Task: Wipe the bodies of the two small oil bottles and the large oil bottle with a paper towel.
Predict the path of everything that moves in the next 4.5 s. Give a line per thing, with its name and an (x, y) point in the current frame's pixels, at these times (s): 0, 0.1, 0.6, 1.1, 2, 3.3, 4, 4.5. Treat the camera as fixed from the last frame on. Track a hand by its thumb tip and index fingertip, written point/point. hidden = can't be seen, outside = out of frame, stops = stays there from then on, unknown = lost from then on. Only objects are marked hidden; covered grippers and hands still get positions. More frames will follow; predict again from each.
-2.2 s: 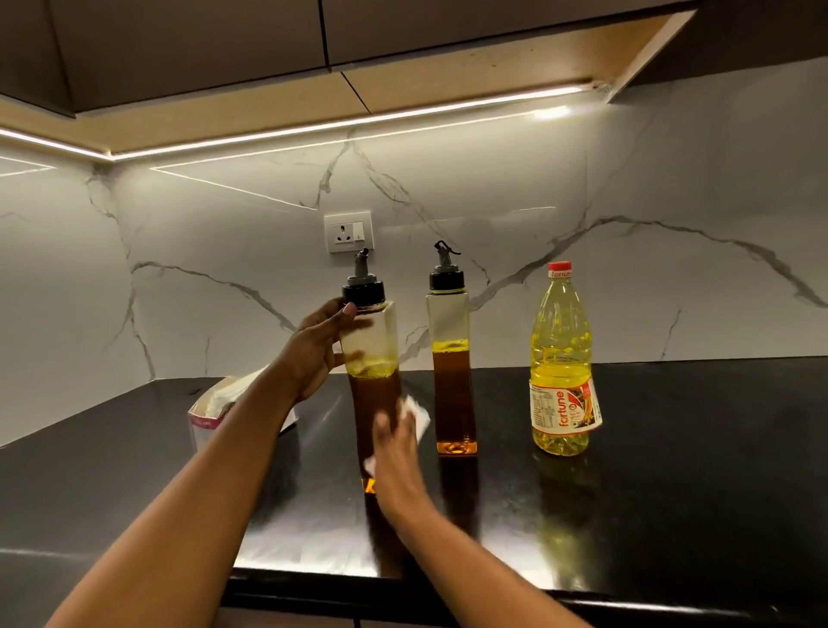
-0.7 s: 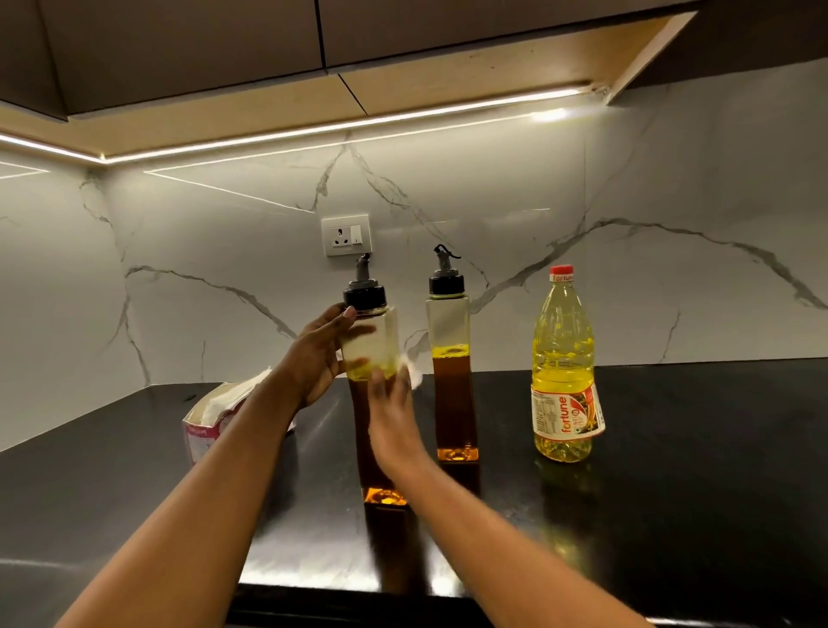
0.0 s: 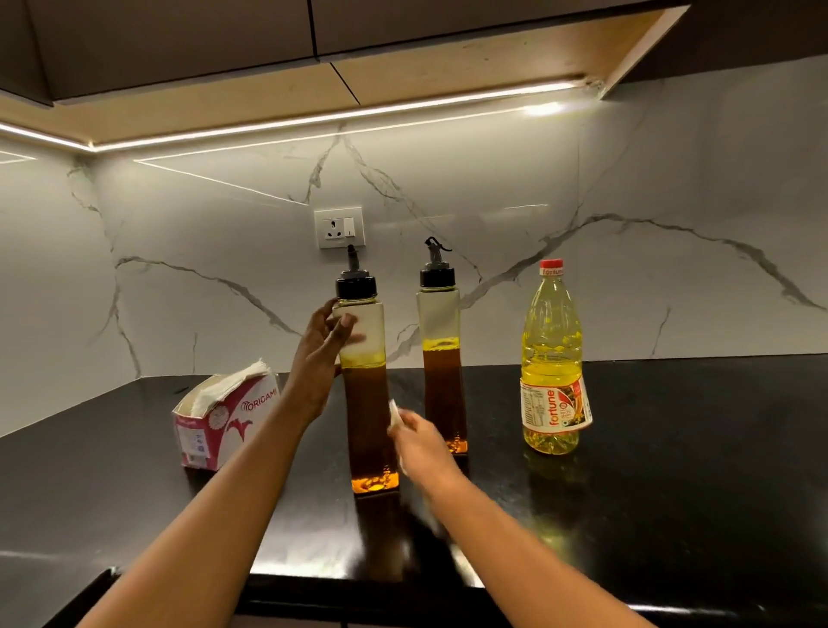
crumpled white paper towel: (395, 417) (385, 372) (413, 330) (389, 297) (376, 295) hidden hidden hidden
left hand: (351, 311)/(346, 300) (346, 312)/(349, 304) (339, 318)/(351, 310) (338, 322)/(354, 313) (344, 321)/(354, 313) (342, 324)/(354, 313) (370, 346)/(337, 291) (361, 345)/(336, 295)
right hand: (392, 420)/(383, 408) (382, 364)/(379, 343) (426, 324)/(412, 317) (389, 308)/(383, 280) (363, 311)/(376, 273) (366, 319)/(369, 277) (375, 300)/(373, 270) (361, 306)/(364, 269)

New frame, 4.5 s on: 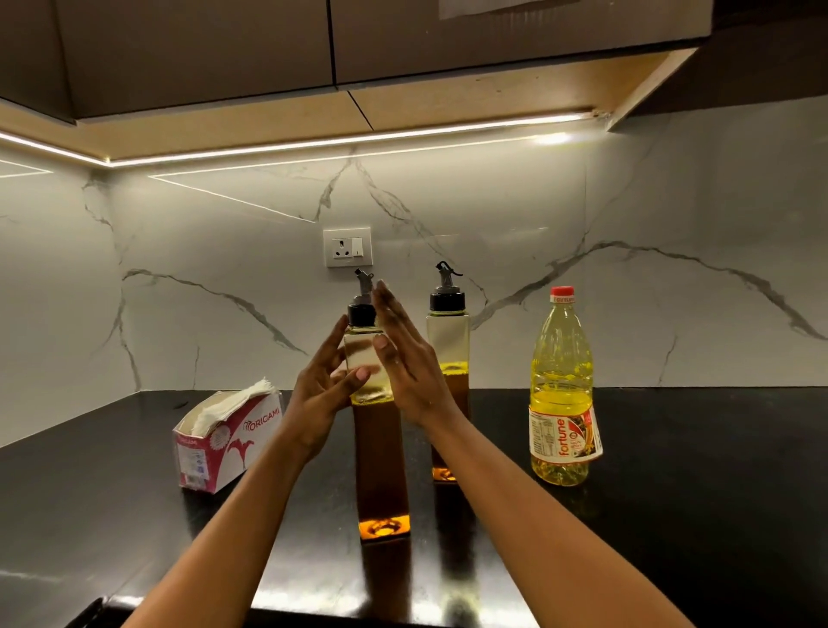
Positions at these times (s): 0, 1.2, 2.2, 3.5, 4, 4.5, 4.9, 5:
crumpled white paper towel: hidden hidden hidden (370, 315) (393, 309) (394, 311) stops
left hand: (373, 370)/(347, 317) (338, 370)/(354, 341) (356, 382)/(350, 342) (394, 401)/(361, 337) (389, 395)/(358, 339) (375, 393)/(354, 344) (369, 390)/(351, 339) (367, 386)/(351, 342)
right hand: (374, 330)/(377, 292) (373, 334)/(383, 290) (367, 339)/(388, 296) (383, 322)/(370, 298) (402, 345)/(396, 300) (404, 348)/(394, 306) (399, 322)/(390, 307) (403, 325)/(400, 306)

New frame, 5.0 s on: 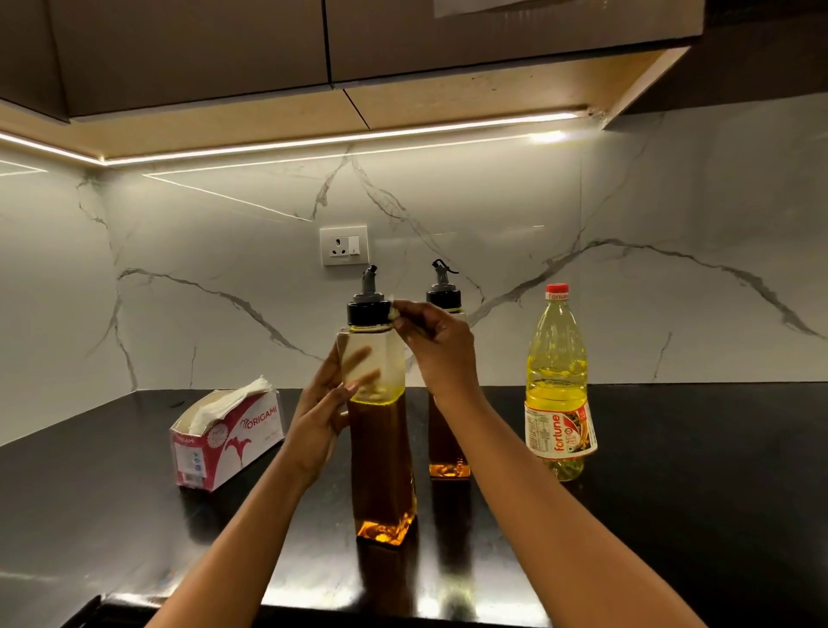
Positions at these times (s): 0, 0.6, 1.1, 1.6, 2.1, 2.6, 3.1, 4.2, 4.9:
square oil dispenser with black spout: (378, 420) (381, 421) (381, 421) (383, 421) (374, 405) (390, 406) stops
square oil dispenser with looped spout cap: (444, 414) (444, 414) (444, 414) (444, 414) (444, 414) (444, 414) (444, 414) (480, 418) (482, 421)
crumpled white paper towel: (393, 313) (399, 307) (404, 302) (403, 319) (398, 389) (457, 376) (481, 382) (479, 463) (477, 437)
left hand: (364, 382)/(348, 339) (384, 402)/(363, 352) (371, 399)/(358, 359) (372, 399)/(362, 360) (361, 387)/(348, 350) (352, 369)/(337, 336) (460, 314)/(418, 280) (455, 323)/(445, 313) (457, 321)/(443, 311)
right hand: (399, 322)/(397, 303) (395, 304)/(378, 293) (403, 305)/(393, 297) (401, 318)/(386, 310) (399, 400)/(393, 385) (460, 377)/(463, 368) (488, 380)/(492, 370) (477, 468)/(457, 453) (475, 437)/(455, 440)

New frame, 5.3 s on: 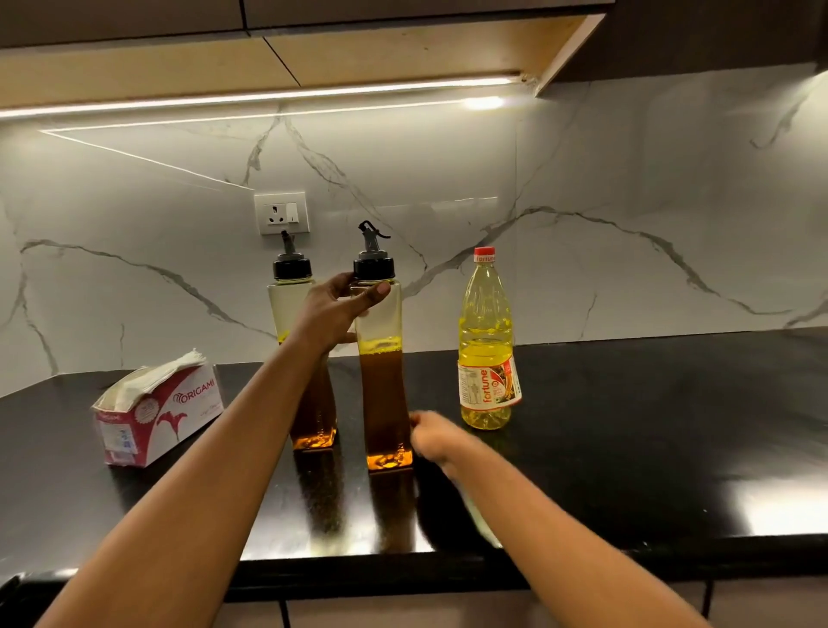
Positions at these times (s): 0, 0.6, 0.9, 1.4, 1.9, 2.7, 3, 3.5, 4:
left hand: (384, 284)/(373, 274) (382, 284)/(372, 273) (381, 284)/(370, 273) (382, 283)/(372, 273) (399, 283)/(368, 275) (357, 281)/(359, 276) stops
right hand: (402, 430)/(386, 425) (402, 443)/(389, 436) (403, 305)/(388, 277) (406, 346)/(389, 346) (397, 436)/(378, 424) (402, 405)/(381, 392) (394, 344)/(380, 321) (392, 303)/(380, 288) (403, 301)/(384, 299)

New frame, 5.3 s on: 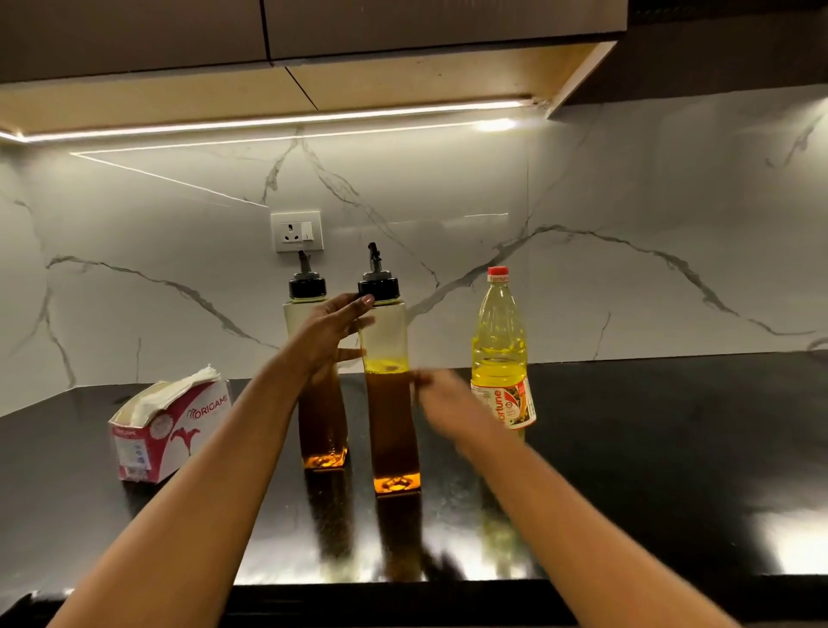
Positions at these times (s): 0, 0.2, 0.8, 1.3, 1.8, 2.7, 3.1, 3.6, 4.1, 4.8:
crumpled white paper towel: hidden hidden (415, 472) (420, 418) (417, 377) (409, 297) hidden hidden hidden hidden
left hand: (369, 298)/(376, 296) (369, 298)/(376, 295) (413, 300)/(368, 297) (376, 308)/(371, 296) (374, 306)/(376, 297) (375, 305)/(376, 293) (376, 305)/(376, 295) (378, 306)/(376, 295) (377, 305)/(376, 293) (369, 298)/(377, 293)
right hand: (411, 390)/(396, 385) (411, 453)/(399, 443) (410, 480)/(407, 468) (420, 408)/(417, 402) (413, 440)/(397, 441) (412, 318)/(406, 284) (425, 467)/(411, 466) (418, 470)/(395, 447) (408, 343)/(402, 300) (405, 414)/(401, 372)

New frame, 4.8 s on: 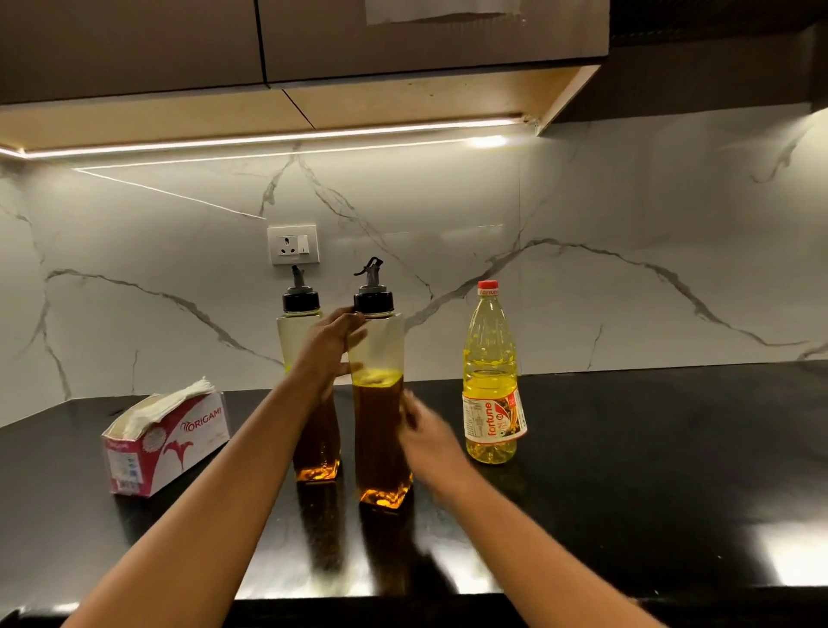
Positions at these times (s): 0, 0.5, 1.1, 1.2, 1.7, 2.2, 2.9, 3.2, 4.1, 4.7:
crumpled white paper towel: hidden (432, 446) (410, 426) hidden hidden hidden hidden hidden hidden (413, 456)
left hand: (360, 312)/(368, 307) (377, 320)/(372, 308) (361, 316)/(374, 309) (362, 316)/(373, 308) (364, 319)/(372, 309) (365, 317)/(374, 310) (365, 317)/(374, 310) (364, 316)/(372, 309) (363, 316)/(373, 310) (350, 309)/(366, 307)
right hand: (395, 427)/(392, 385) (434, 443)/(432, 432) (419, 416)/(401, 417) (409, 352)/(389, 351) (409, 398)/(391, 400) (406, 468)/(389, 460) (401, 405)/(387, 395) (400, 427)/(385, 403) (397, 385)/(386, 380) (415, 455)/(413, 449)

